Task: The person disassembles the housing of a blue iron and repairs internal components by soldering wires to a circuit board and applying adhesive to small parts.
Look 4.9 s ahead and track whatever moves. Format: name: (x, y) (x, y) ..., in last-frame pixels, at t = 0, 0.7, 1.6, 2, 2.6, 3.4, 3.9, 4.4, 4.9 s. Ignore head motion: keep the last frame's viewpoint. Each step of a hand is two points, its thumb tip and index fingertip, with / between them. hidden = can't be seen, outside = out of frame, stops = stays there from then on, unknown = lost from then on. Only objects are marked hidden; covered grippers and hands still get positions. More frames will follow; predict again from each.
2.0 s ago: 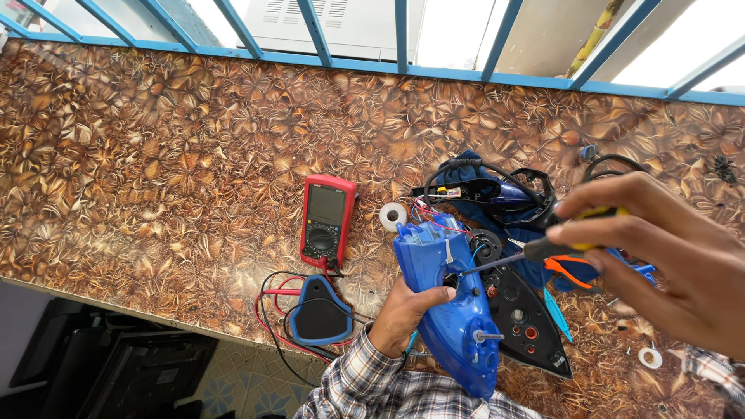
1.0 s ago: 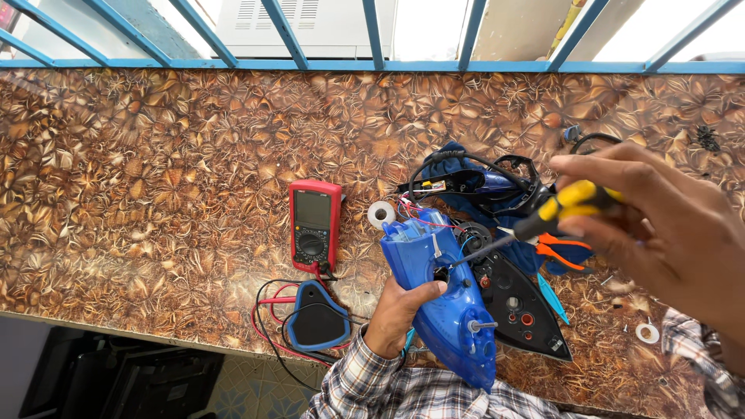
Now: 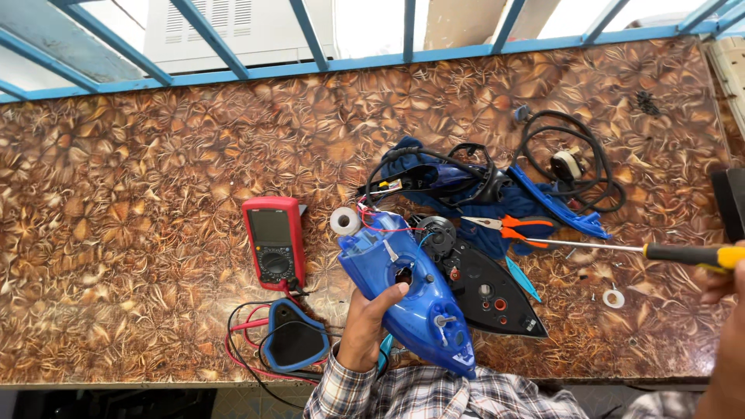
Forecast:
blue plastic iron housing: (407, 292) (408, 290) (401, 294) (408, 293) (408, 288) (393, 298) (388, 290) (304, 264) hidden
yellow and black screwdriver: (652, 251) (562, 299) (619, 312) (619, 312) (619, 312) (619, 312) (619, 312) (619, 312) hidden
tiny black plastic fragment: hidden hidden hidden (412, 268) (520, 268) (607, 272) hidden hidden hidden
left hand: (405, 286)/(398, 262) (406, 285)/(396, 260) (405, 286)/(402, 263) (410, 285)/(403, 263) (396, 289)/(393, 272) (363, 273)/(369, 260) (406, 276)/(406, 266) (464, 279)/(488, 259) outside/(559, 414)
right hand: (740, 259)/(731, 240) (574, 338)/(585, 306) (409, 276)/(417, 268) (414, 270)/(422, 268) (524, 274)/(523, 267) (612, 287)/(609, 277) (629, 291)/(629, 273) outside (651, 388)/(634, 354)

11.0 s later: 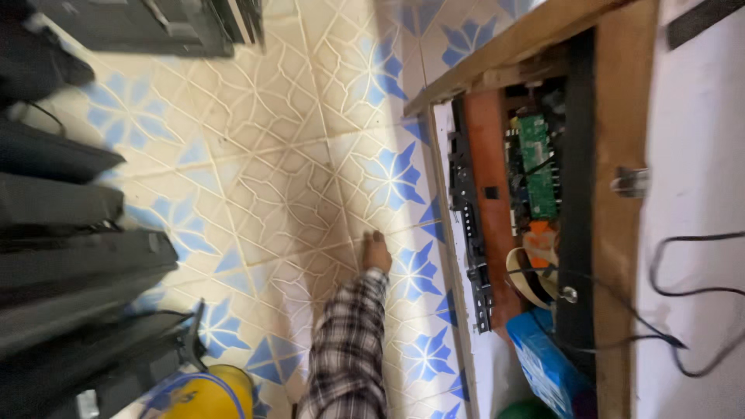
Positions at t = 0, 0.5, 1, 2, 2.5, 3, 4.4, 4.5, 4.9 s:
blue plastic iron housing: hidden hidden (450, 262) (375, 314) (376, 313) (362, 317) stops
small white glue tube with orange tip: hidden hidden (554, 298) (615, 242) (588, 209) (560, 233) (512, 267) (489, 266) (480, 271)
crumpled grey tube with blue cap: hidden hidden hidden (599, 232) (588, 199) (582, 204) stops
tiny black plastic fragment: hidden hidden hidden (534, 226) (534, 226) (534, 226) hidden hidden (449, 277)
left hand: (388, 255)/(383, 237) (380, 368)/(372, 353) unknown

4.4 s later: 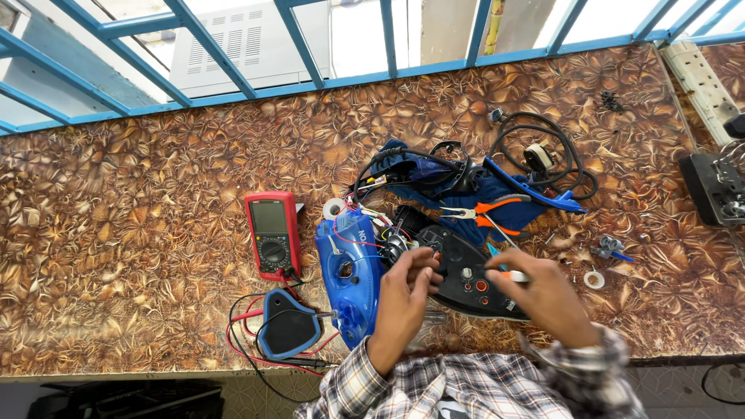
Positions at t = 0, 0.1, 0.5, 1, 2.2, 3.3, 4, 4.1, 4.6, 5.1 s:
small white glue tube with orange tip: (514, 276) (492, 265) (482, 262) (484, 254) (454, 249) (462, 258) (457, 264) (456, 265) stops
tiny black plastic fragment: hidden hidden (448, 263) (443, 248) hidden hidden (446, 262) (445, 263) (442, 260) (440, 257)
left hand: (430, 272)/(437, 257) (426, 264)/(435, 246) (445, 267)/(446, 257) (428, 256)/(434, 248) (431, 274)/(432, 256) (421, 272)/(424, 252) (421, 306)/(422, 257) (421, 307)/(422, 257) (416, 306)/(416, 254) (416, 305)/(411, 245)
right hand: (495, 275)/(493, 267) (469, 270)/(466, 264) (452, 262)/(442, 256) (448, 254)/(444, 243) (436, 245)/(423, 243) (433, 252)/(424, 247) (432, 254)/(430, 251) (432, 255)/(429, 251) stops

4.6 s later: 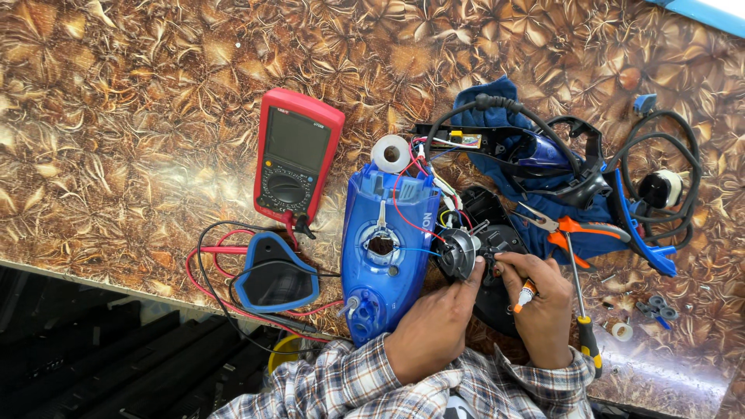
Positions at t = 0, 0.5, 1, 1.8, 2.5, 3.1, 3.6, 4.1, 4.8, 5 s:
small white glue tube with orange tip: (525, 297) (525, 298) (526, 299) (558, 343) (558, 307) (540, 294) (540, 296) (543, 290) stops
tiny black plastic fragment: (492, 261) (496, 261) (499, 263) (521, 304) (519, 282) (517, 265) stops
left hand: (457, 319)/(482, 261) (458, 319)/(486, 253) (476, 310)/(495, 257) (510, 308)/(516, 304) (511, 318)/(517, 290) (513, 323)/(513, 276) stops
right hand: (500, 266)/(497, 259) (501, 268)/(499, 258) (506, 271)/(502, 264) (532, 310)/(534, 296) (540, 284)/(537, 275) (525, 273)/(521, 264) stops

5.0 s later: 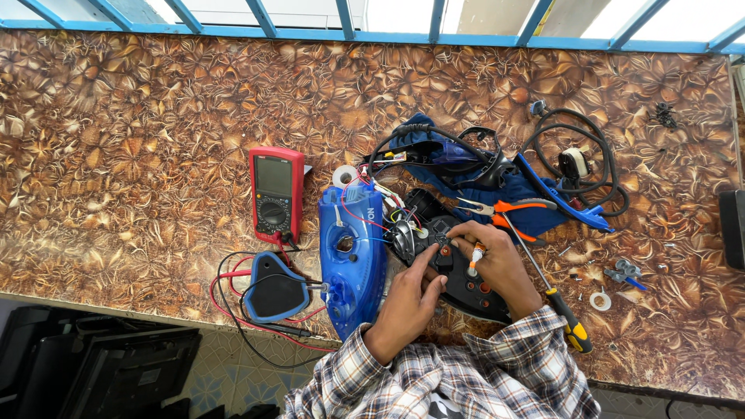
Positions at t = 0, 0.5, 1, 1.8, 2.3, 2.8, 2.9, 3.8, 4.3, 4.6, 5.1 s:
small white glue tube with orange tip: (476, 257) (476, 254) (475, 256) (473, 251) (472, 260) (470, 264) (471, 263) (496, 250) (478, 268) (459, 289) (450, 307)
tiny black plastic fragment: (446, 240) (447, 239) (447, 240) (446, 240) (446, 242) (444, 246) (444, 246) (458, 238) (436, 272) (429, 276) (426, 292)
left hand: (443, 277)/(440, 242) (444, 277)/(443, 241) (443, 274)/(446, 241) (437, 283)/(450, 249) (435, 277)/(440, 254) (438, 281)/(443, 260) (437, 282)/(442, 263) (434, 276)/(441, 261) (449, 280)/(448, 266) (436, 281)/(435, 271) (445, 297)/(441, 300)
right hand: (454, 241)/(448, 237) (455, 240)/(448, 238) (455, 242)/(448, 238) (453, 242)/(448, 241) (452, 246)/(449, 245) (452, 248)/(448, 249) (451, 248)/(447, 247) (463, 244)/(458, 242) (455, 276)/(442, 272) (445, 301)/(447, 317) (442, 323)/(445, 338)

